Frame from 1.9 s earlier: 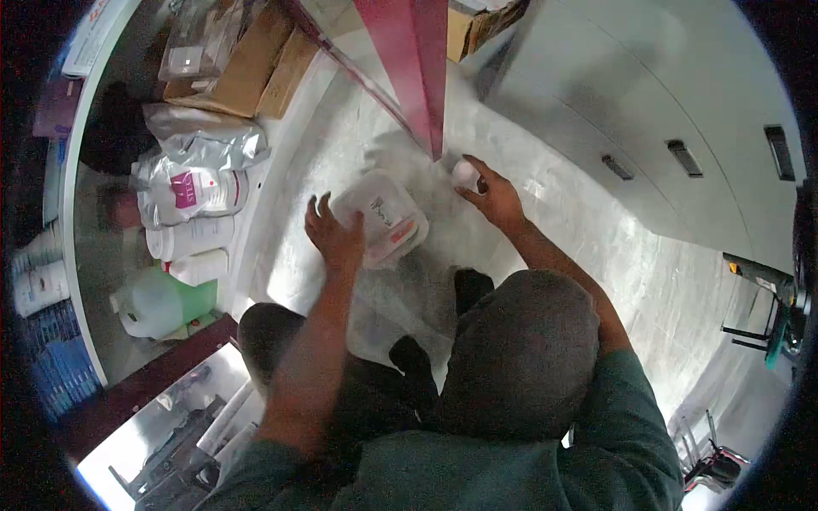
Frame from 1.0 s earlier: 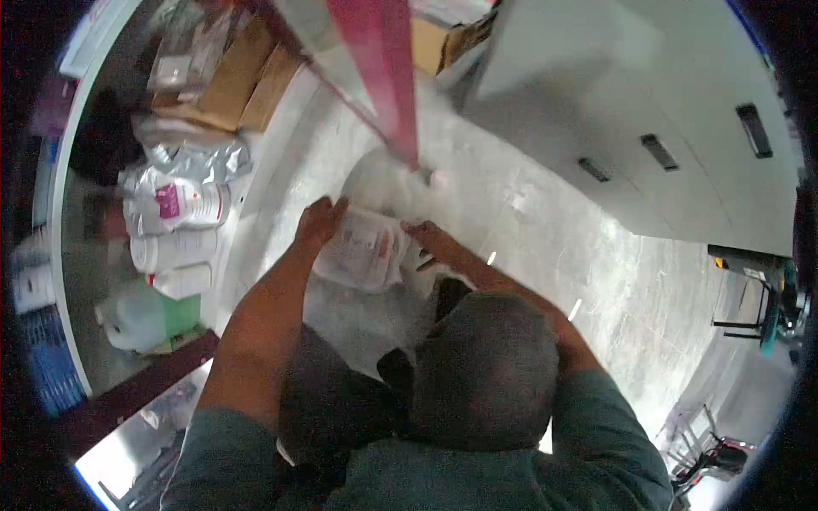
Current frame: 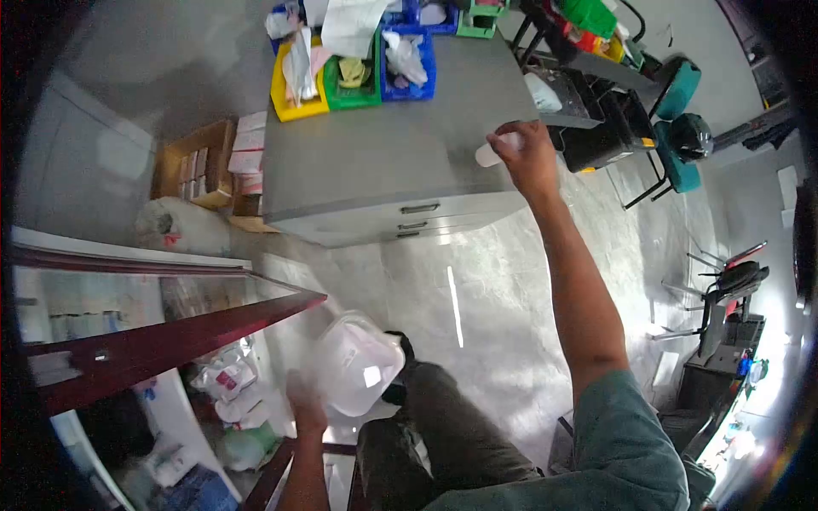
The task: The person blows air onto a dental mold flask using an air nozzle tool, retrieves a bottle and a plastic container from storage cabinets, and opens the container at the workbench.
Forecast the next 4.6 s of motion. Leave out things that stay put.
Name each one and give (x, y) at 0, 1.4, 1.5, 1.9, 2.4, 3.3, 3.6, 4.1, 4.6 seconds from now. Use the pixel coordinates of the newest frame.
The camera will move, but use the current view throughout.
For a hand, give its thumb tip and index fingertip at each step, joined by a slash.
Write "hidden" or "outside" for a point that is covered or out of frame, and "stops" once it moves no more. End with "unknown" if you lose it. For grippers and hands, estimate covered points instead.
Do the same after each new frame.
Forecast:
clear plastic container with labeled lid: (355, 364) (481, 148) (477, 153) (516, 125) (497, 125) (462, 138) (496, 138) (666, 162) (765, 282)
small white bottle: (496, 149) (541, 145) (542, 145) (541, 120) (528, 133) (540, 138) (569, 212) (723, 364) (707, 409)
left hand: (315, 374)/(306, 368) (446, 123)/(432, 137) (441, 131)/(428, 150) (526, 146)/(524, 87) (525, 152)/(527, 101) (473, 109)/(443, 75) (499, 94)/(490, 111) (674, 130)/(664, 136) (773, 270)/(765, 272)
right hand: (493, 140)/(504, 132) (536, 153)/(559, 144) (541, 163)/(557, 161) (528, 120)/(546, 108) (521, 138)/(538, 127) (528, 133)/(543, 141) (572, 200)/(562, 205) (725, 350)/(717, 357) (712, 397)/(707, 405)

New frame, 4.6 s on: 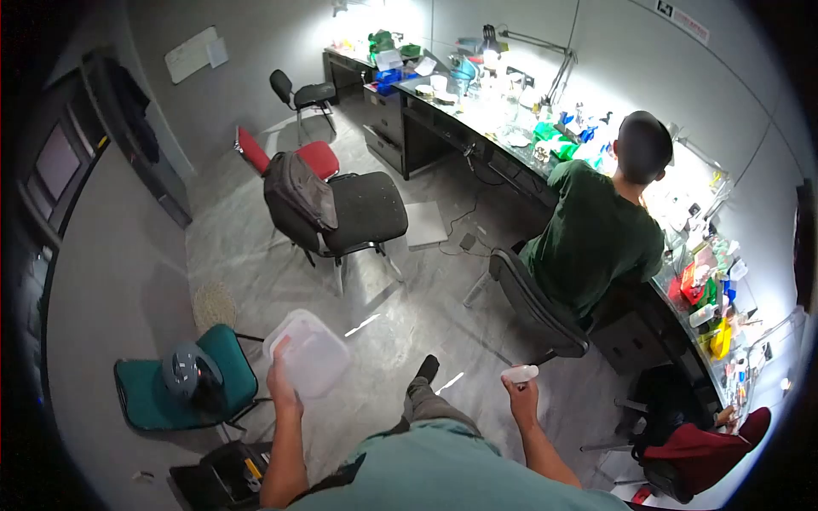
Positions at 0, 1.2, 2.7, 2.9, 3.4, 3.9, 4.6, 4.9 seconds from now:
clear plastic container with labeled lid: (308, 354) (401, 104) (403, 64) (405, 66) (411, 70) (423, 77) stops
small white bottle: (519, 374) (474, 132) (467, 89) stops
round white cup with small items: (438, 83) (438, 83) (442, 90) (452, 78) stops
dental mold flask with plaster: hidden (425, 91) (425, 91) (425, 91) (424, 94) (453, 92) stops
left hand: (279, 349)/(290, 342) (385, 95)/(392, 99) (396, 56)/(402, 62) (397, 58)/(403, 63) (404, 62)/(410, 69) (415, 65)/(420, 74) (424, 70)/(428, 76) (421, 73)/(425, 78)
right hand: (502, 377)/(512, 368) (467, 134)/(472, 134) (443, 85)/(450, 90) (442, 73)/(454, 80) (420, 91)/(432, 86) (431, 72)/(439, 72) (430, 67)/(433, 66) (425, 67)/(428, 68)

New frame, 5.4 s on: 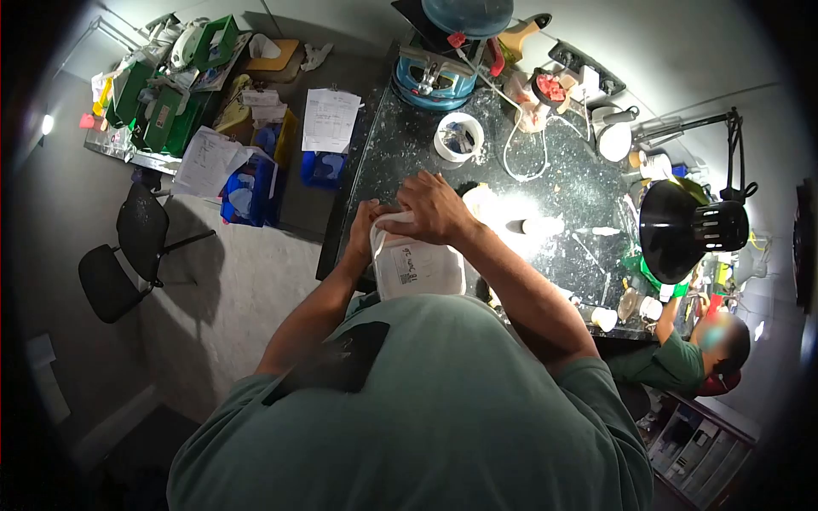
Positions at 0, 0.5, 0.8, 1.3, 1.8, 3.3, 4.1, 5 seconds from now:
clear plastic container with labeled lid: (417, 258) (418, 257) (419, 259) (419, 255) (419, 256) (416, 247) (396, 247) (388, 247)
left hand: (372, 197)/(401, 214) (389, 211)/(389, 199) (391, 215)/(395, 209) (375, 197)/(399, 210) (375, 201)/(394, 215) (430, 185)/(441, 196) (392, 185)/(408, 193) (384, 187)/(406, 200)
right hand: (387, 222)/(411, 213) (363, 217)/(373, 213) (368, 223)/(374, 217) (398, 199)/(412, 199) (396, 205)/(407, 210) (428, 184)/(435, 184) (493, 254)/(506, 237) (403, 226)/(423, 209)

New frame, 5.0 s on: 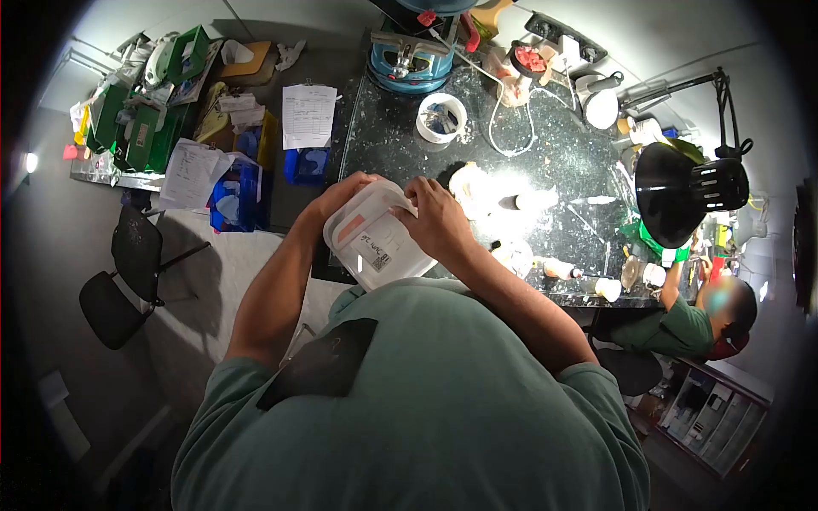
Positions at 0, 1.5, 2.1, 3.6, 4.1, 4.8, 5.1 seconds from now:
clear plastic container with labeled lid: (380, 236) (387, 244) (388, 249) (397, 247) (413, 260) (404, 256) (403, 240)
left hand: (369, 177)/(393, 187) (346, 238)/(337, 239) (334, 207)/(349, 218) (398, 190)/(375, 182) (423, 191)/(398, 201) (415, 236)/(385, 203) (417, 239)/(392, 193)
right hand: (392, 214)/(411, 194) (431, 225)/(437, 241) (442, 208)/(440, 228) (440, 247)/(451, 251) (450, 276)/(461, 276) (423, 225)/(417, 193) (430, 227)/(427, 188)

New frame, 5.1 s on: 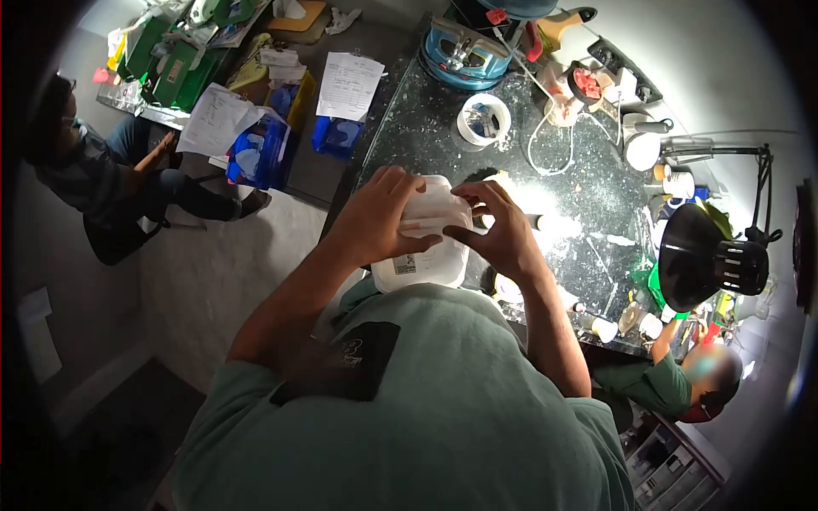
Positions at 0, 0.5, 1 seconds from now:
left hand: (434, 240)/(420, 187) (396, 177)/(411, 162) (413, 169)/(428, 175)
right hand: (451, 231)/(457, 191) (425, 211)/(429, 183) (408, 174)/(427, 175)

